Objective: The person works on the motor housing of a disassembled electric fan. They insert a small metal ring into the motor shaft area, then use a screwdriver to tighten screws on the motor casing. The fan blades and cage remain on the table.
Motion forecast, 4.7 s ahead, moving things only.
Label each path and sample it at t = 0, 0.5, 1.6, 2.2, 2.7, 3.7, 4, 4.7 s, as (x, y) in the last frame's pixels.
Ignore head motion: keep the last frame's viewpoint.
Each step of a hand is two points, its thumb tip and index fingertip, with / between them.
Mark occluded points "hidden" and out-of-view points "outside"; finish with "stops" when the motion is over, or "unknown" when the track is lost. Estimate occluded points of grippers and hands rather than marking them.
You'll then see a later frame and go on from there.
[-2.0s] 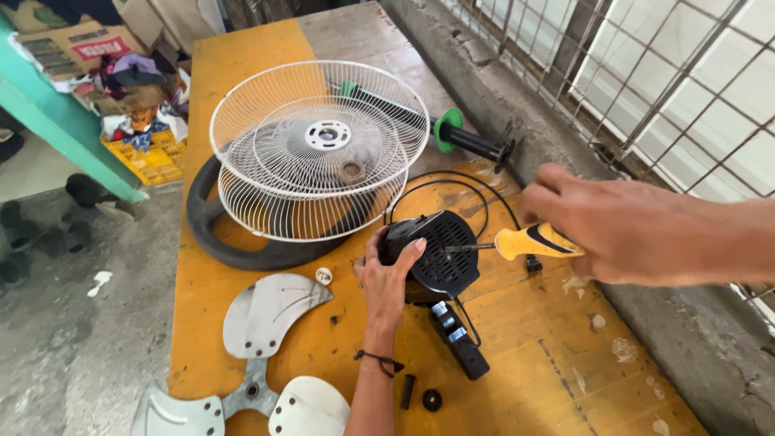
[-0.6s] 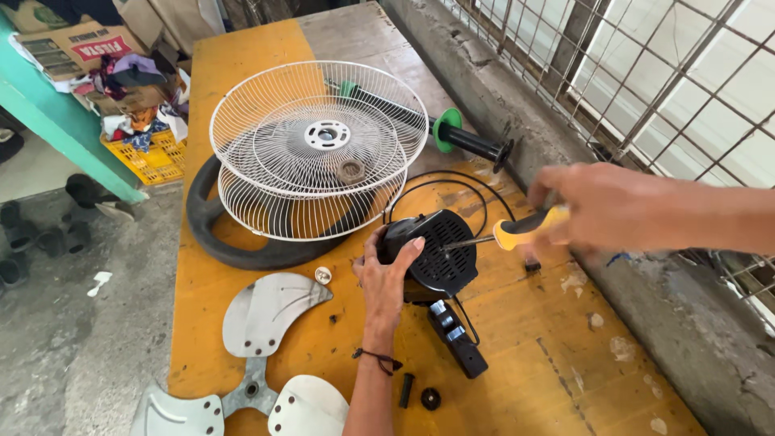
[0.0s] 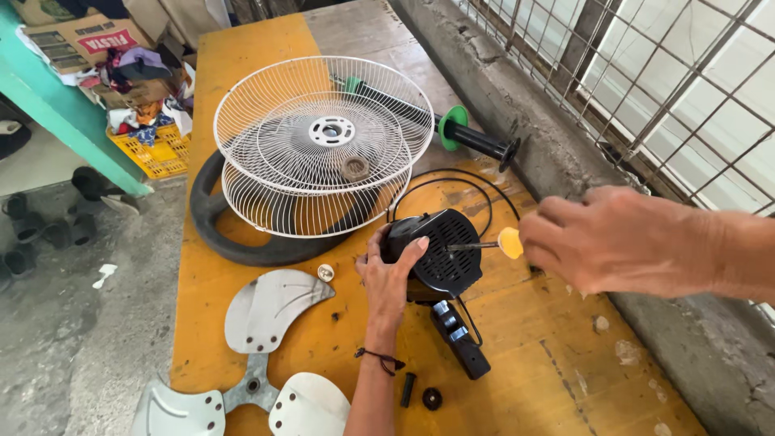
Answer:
yellow and black screwdriver: (513, 242) (530, 242) (528, 253) (517, 243) (522, 243) (530, 235) (515, 246) (523, 249)
left hand: (422, 244)/(386, 227) (423, 244)/(388, 227) (414, 246)/(383, 229) (443, 260)/(440, 241) (464, 252)/(455, 241) (450, 254)/(442, 244) (451, 254)/(416, 219) (450, 278)/(400, 231)
right hand: (604, 255)/(562, 227) (560, 257)/(553, 224) (543, 280)/(536, 249) (554, 266)/(528, 226) (589, 267)/(542, 240) (546, 241)/(555, 236) (573, 267)/(530, 239) (529, 249)/(544, 242)

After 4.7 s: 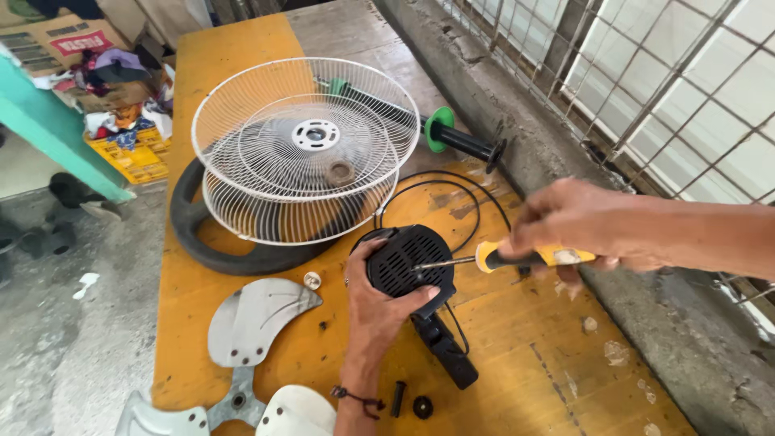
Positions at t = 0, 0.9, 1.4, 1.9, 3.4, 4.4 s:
yellow and black screwdriver: (509, 256) (516, 299) (486, 332) stops
black vented motor cover: (411, 265) (413, 260) (417, 265) (416, 265) (425, 252) (450, 246)
fan motor with black neck and cord: (424, 317) (425, 313) (431, 312) (433, 313) (438, 326) (442, 305)
left hand: (436, 286)/(383, 238) (436, 283)/(384, 238) (398, 257)/(388, 239) (357, 242)/(385, 236) (369, 233)/(381, 234) (388, 214)/(393, 232)
right hand: (514, 256)/(530, 247) (512, 319)/(524, 293) (447, 312)/(424, 221) (443, 293)/(416, 220) (453, 280)/(428, 206) (486, 216)/(456, 215)

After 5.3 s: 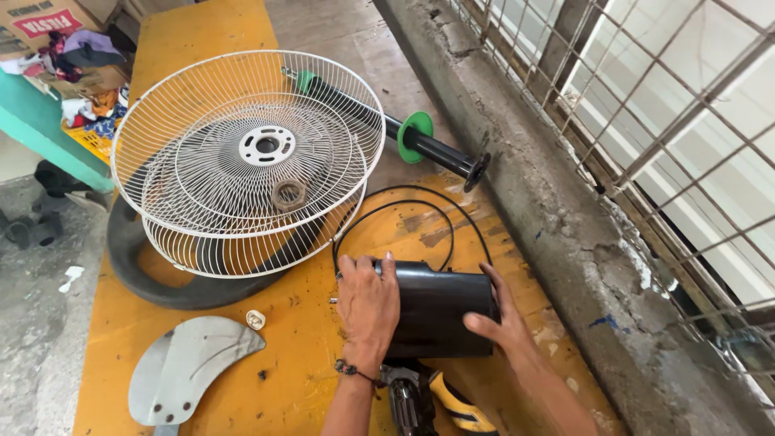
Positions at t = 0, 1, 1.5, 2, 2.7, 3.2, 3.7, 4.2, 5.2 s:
black vented motor cover: (441, 312) (498, 322) (509, 326) (511, 307) (506, 309) (416, 299) (392, 305) (401, 308) (421, 314)
fan motor with black neck and cord: (402, 369) (369, 325) (367, 330) (370, 328) (381, 319) (358, 348) (355, 359) (362, 363) (393, 369)
left hand: (387, 256)/(373, 264) (311, 290)/(315, 299) (309, 295)/(316, 303) (312, 293)/(318, 300) (330, 279)/(325, 275) (310, 292)/(313, 285) (302, 326)/(316, 315) (312, 349)/(321, 337) (361, 302)/(363, 295)
right hand: (468, 317)/(485, 263) (532, 336)/(544, 279) (544, 345)/(559, 296) (546, 320)/(560, 271) (548, 310)/(564, 265) (437, 291)/(453, 233) (399, 297)/(416, 236) (411, 303)/(429, 238) (445, 306)/(452, 260)

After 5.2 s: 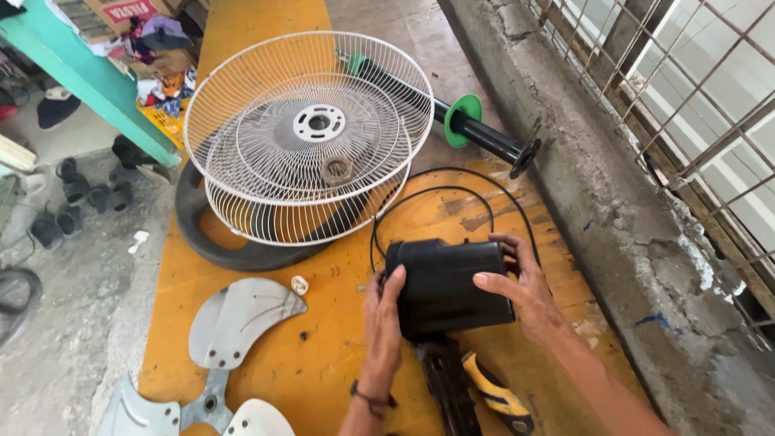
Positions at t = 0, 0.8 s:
black vented motor cover: (453, 287) (430, 279)
left hand: (395, 269)/(397, 265) (338, 291)/(358, 308)
right hand: (477, 280)/(487, 238) (466, 251)/(455, 247)

